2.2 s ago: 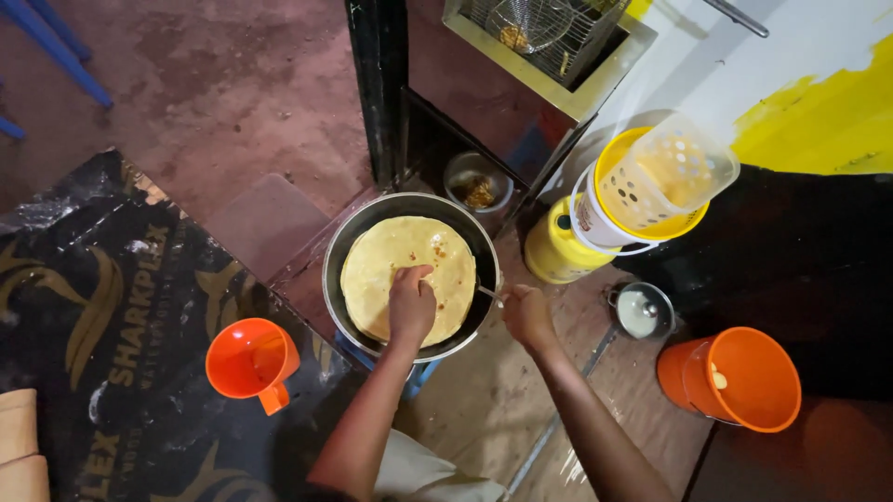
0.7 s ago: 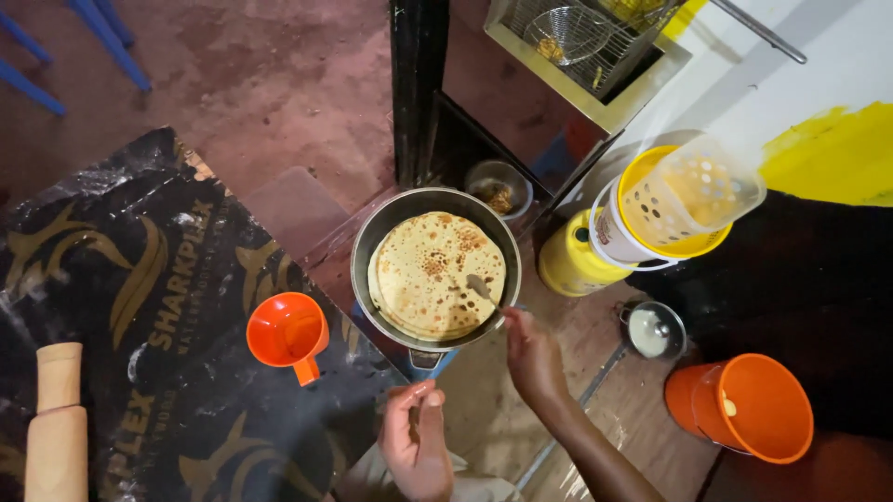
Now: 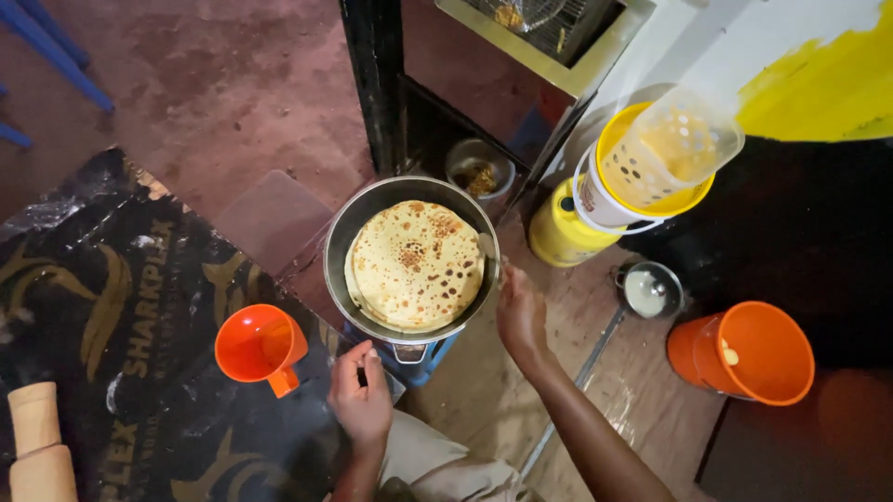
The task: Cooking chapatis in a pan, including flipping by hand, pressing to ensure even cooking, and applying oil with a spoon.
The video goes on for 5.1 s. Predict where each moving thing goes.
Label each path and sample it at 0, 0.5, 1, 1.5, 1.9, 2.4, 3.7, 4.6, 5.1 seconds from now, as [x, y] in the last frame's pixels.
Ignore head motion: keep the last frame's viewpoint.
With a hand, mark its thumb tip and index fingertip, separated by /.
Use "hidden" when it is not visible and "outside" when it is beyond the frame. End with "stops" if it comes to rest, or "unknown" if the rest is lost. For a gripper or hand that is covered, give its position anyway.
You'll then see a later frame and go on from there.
metal spoon: [493, 257] [498, 257] [471, 271] [497, 275] [492, 290] [484, 268] [492, 257] [407, 300] [399, 321]
left hand: [367, 356]/[366, 346] [369, 354]/[367, 344] [415, 297]/[411, 292] [435, 252]/[426, 256] [458, 253]/[445, 247] [433, 254]/[428, 252] [448, 249]/[435, 250] [357, 282]/[380, 291] [410, 338]/[435, 339]
right hand: [507, 280]/[505, 264] [520, 268]/[507, 268] [483, 296]/[469, 286] [481, 306]/[476, 296] [474, 308]/[474, 314] [466, 280]/[465, 280] [503, 282]/[498, 268] [430, 318]/[422, 303] [455, 346]/[449, 343]

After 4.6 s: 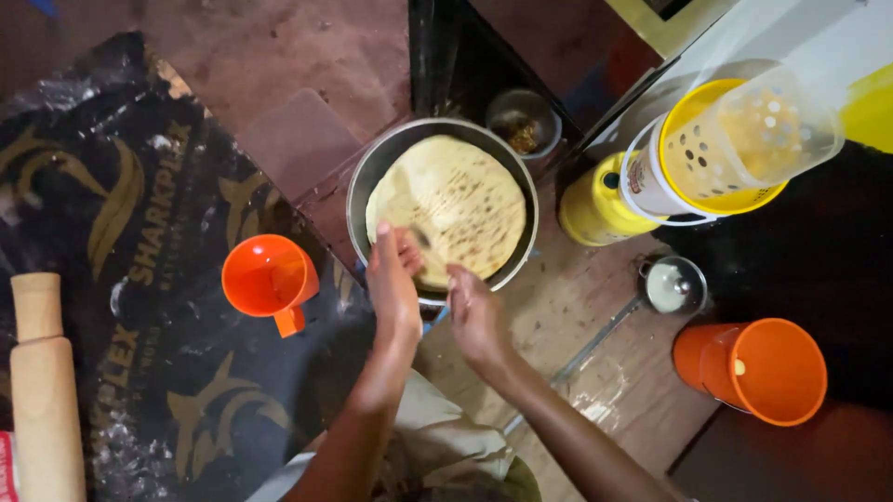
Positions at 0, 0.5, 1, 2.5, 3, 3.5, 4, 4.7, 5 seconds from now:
metal spoon: [433, 254] [422, 276] [359, 319] [365, 309] [372, 305] [344, 348] [456, 255] [413, 276] [434, 257]
orange plastic mug: [269, 278] [269, 278] [269, 278] [269, 278] [269, 278] [269, 278] [266, 277] [373, 255] [389, 238]
left hand: [384, 226]/[406, 239] [431, 297]/[457, 302] [394, 319]/[400, 334] [398, 314]/[398, 329] [406, 318]/[400, 329] [376, 348]/[404, 327] [292, 325]/[297, 320] [387, 310]/[391, 292] [406, 288]/[413, 276]
right hand: [454, 278]/[448, 260] [478, 315]/[472, 310] [427, 268]/[386, 228] [392, 194]/[421, 142] [407, 205]/[462, 184] [403, 361]/[400, 319] [483, 308]/[478, 296] [442, 279]/[434, 274] [480, 267]/[474, 258]

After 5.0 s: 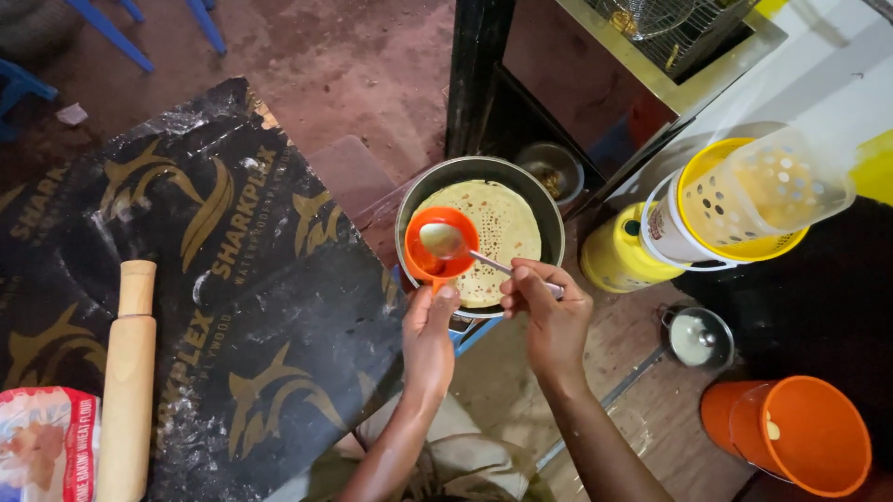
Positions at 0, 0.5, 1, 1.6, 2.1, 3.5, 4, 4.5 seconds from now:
metal spoon: [481, 259] [495, 233] [495, 271] [497, 239] [494, 211] [522, 225] [552, 243] [517, 284]
orange plastic mug: [441, 245] [404, 262] [369, 271] [394, 269] [393, 263] [481, 225] [396, 245] [397, 251]
left hand: [454, 287]/[459, 280] [413, 306]/[422, 298] [378, 317]/[393, 313] [399, 315]/[411, 311] [399, 311]/[411, 305] [482, 261]/[486, 261] [403, 293]/[407, 288] [400, 297]/[408, 292]
right hand: [521, 269]/[515, 262] [527, 259]/[522, 243] [528, 264]/[521, 267] [546, 245]/[528, 242] [527, 233]/[519, 232] [570, 244]/[560, 239] [581, 258]/[578, 256] [560, 262]/[556, 270]

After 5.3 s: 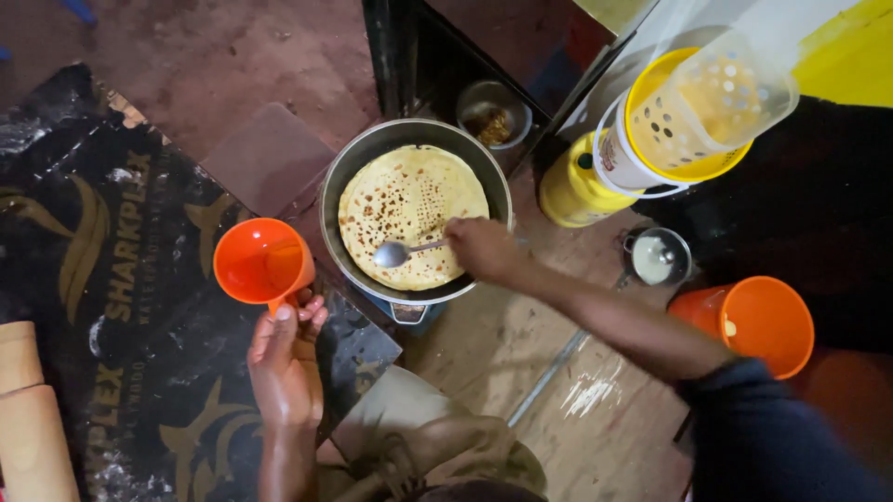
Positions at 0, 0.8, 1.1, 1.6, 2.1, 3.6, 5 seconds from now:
metal spoon: [413, 250] [478, 256] [456, 257] [400, 208] [476, 261] [493, 224] [508, 224]
orange plastic mug: [264, 262] [227, 282] stops
left hand: [285, 311]/[301, 310] [263, 318]/[257, 311] [326, 345]/[299, 353] [342, 348]/[331, 347] [361, 323]/[354, 320] [426, 220]/[434, 202] [383, 349]/[387, 333]
right hand: [457, 232]/[452, 235] [502, 287]/[505, 300] [498, 282]/[480, 279] [438, 223]/[442, 241] [507, 299]/[502, 303] [523, 220]/[512, 220] [525, 253]/[510, 241]

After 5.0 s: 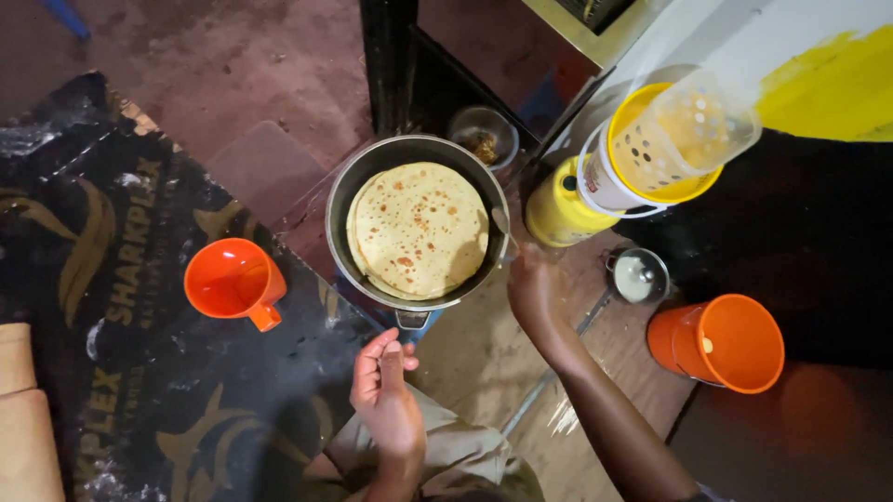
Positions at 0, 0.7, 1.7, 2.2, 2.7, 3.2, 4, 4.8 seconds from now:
metal spoon: [507, 231] [496, 245] [504, 241] [479, 247] [481, 251] [474, 242] [419, 286] [525, 294]
left hand: [389, 348]/[392, 334] [416, 325]/[419, 314] [454, 220]/[449, 219] [456, 207]/[447, 211] [449, 219]/[437, 214] [462, 196]/[452, 212] [382, 337]/[387, 334] [400, 236]/[366, 224]
right hand: [523, 259]/[508, 248] [510, 254]/[497, 252] [495, 266]/[494, 249] [462, 283]/[461, 271] [473, 292]/[469, 277] [489, 252]/[482, 245] [449, 318]/[437, 298] [553, 319]/[539, 309]

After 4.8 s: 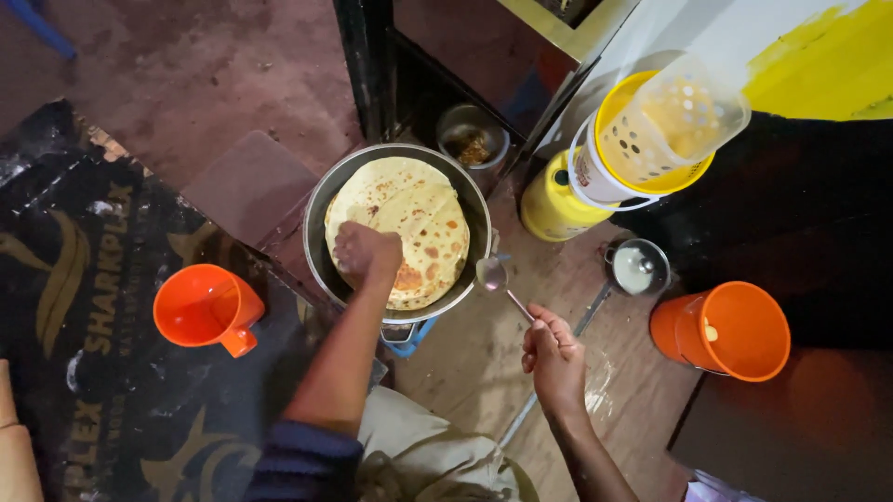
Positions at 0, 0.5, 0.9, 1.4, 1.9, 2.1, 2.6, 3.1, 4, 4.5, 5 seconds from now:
stack of chapatis: [398, 233] [400, 229] [391, 231] [401, 229] [401, 220] [381, 244] [381, 241] [381, 241] [381, 241] [381, 241] [391, 228]
metal spoon: [511, 296] [514, 268] [367, 318] [329, 337] [329, 329] [323, 331] [413, 366] [456, 334] [439, 340] [334, 324] [336, 328]
left hand: [385, 241]/[350, 231] [429, 295]/[417, 282] [390, 307]/[418, 311] [353, 334]/[371, 344] [353, 333]/[359, 354] [343, 333]/[362, 347] [435, 381]/[432, 415] [463, 316]/[456, 336] [450, 327]/[450, 348] [369, 332]/[382, 346] [360, 329]/[362, 357]
right hand: [539, 321]/[526, 310] [541, 299]/[532, 285] [415, 314]/[417, 328] [361, 256]/[356, 214] [369, 250]/[371, 208] [337, 267]/[350, 208] [462, 351]/[455, 357] [508, 361]/[498, 365] [485, 357]/[479, 358] [406, 249]/[401, 223] [351, 262]/[348, 214]

